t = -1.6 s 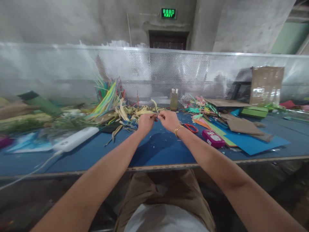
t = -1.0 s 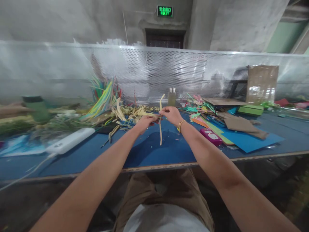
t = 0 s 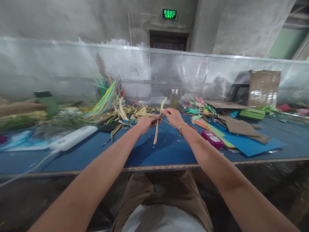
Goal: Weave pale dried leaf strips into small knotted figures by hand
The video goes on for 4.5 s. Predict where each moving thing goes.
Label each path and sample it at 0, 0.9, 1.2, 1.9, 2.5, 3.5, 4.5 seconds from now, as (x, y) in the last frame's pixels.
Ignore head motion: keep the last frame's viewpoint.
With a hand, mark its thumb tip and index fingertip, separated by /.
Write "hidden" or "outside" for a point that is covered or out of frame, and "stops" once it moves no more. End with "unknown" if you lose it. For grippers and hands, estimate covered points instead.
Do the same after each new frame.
pale dried leaf strip weaving: (159, 117) (155, 117) (157, 116) (170, 106) (160, 111) (159, 116) (156, 118)
left hand: (160, 116)/(161, 118) (158, 119)/(157, 119) (157, 117)/(158, 118) (149, 118)/(149, 119) (155, 116)/(156, 113) (157, 119)/(157, 120) (157, 117)/(157, 117)
right hand: (163, 111)/(162, 115) (161, 118)/(162, 119) (161, 117)/(162, 118) (173, 108)/(174, 110) (163, 114)/(164, 115) (162, 115)/(164, 119) (155, 121)/(157, 124)

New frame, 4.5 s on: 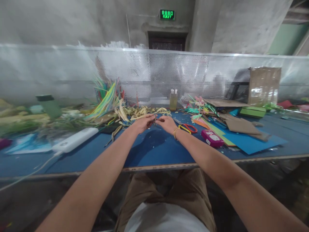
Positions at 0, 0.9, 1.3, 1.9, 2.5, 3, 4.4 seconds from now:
pale dried leaf strip weaving: (155, 118) (160, 112) (159, 112) (157, 116) (160, 121) (160, 121) (155, 112)
left hand: (157, 117)/(157, 117) (159, 124)/(158, 125) (159, 128)/(159, 127) (159, 121)/(159, 118) (161, 124)/(161, 123) (161, 125)/(161, 123) (156, 116)/(158, 113)
right hand: (155, 122)/(157, 124) (161, 116)/(162, 119) (160, 119)/(161, 120) (158, 122)/(160, 122) (159, 124)/(160, 123) (159, 124)/(159, 124) (159, 115)/(160, 113)

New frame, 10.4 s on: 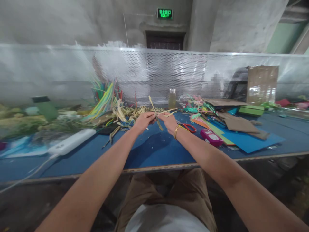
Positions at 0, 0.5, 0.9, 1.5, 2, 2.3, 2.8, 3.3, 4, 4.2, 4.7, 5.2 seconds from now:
left hand: (157, 117)/(158, 117) (156, 117)/(156, 120) (156, 118)/(157, 119) (156, 117)/(156, 119) (158, 118)/(159, 121) (157, 118)/(159, 117) (156, 117)/(154, 116) (156, 116)/(154, 117) (152, 117)/(150, 118) (153, 117)/(151, 118) (155, 116)/(152, 117) (156, 117)/(155, 118)
right hand: (157, 115)/(158, 116) (156, 116)/(157, 117) (156, 116)/(158, 118) (156, 116)/(158, 118) (156, 116)/(158, 117) (157, 116)/(158, 117) (156, 116)/(158, 117) (156, 116)/(158, 118) (156, 121)/(152, 121) (155, 120)/(153, 121) (156, 116)/(157, 116) (158, 116)/(160, 118)

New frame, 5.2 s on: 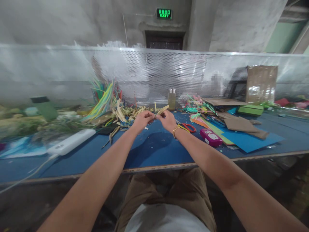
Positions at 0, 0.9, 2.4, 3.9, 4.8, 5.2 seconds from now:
left hand: (156, 117)/(154, 118) (157, 118)/(156, 116) (158, 122)/(160, 115) (156, 117)/(155, 113) (152, 115)/(151, 112) (153, 117)/(153, 112)
right hand: (157, 116)/(160, 117) (157, 115)/(160, 118) (156, 117)/(157, 117) (155, 118)/(157, 115) (159, 115)/(154, 114) (155, 119)/(151, 116)

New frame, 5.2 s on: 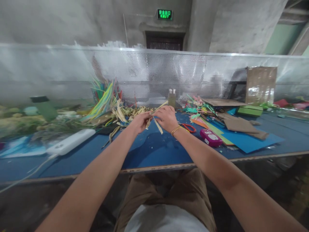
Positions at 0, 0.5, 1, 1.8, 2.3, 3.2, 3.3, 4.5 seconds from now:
right hand: (154, 119)/(151, 117) (155, 115)/(157, 117) (156, 114)/(158, 117) (156, 114)/(161, 115) (155, 115)/(159, 119) (158, 111)/(159, 116) (157, 112)/(159, 116) (154, 114)/(153, 115)

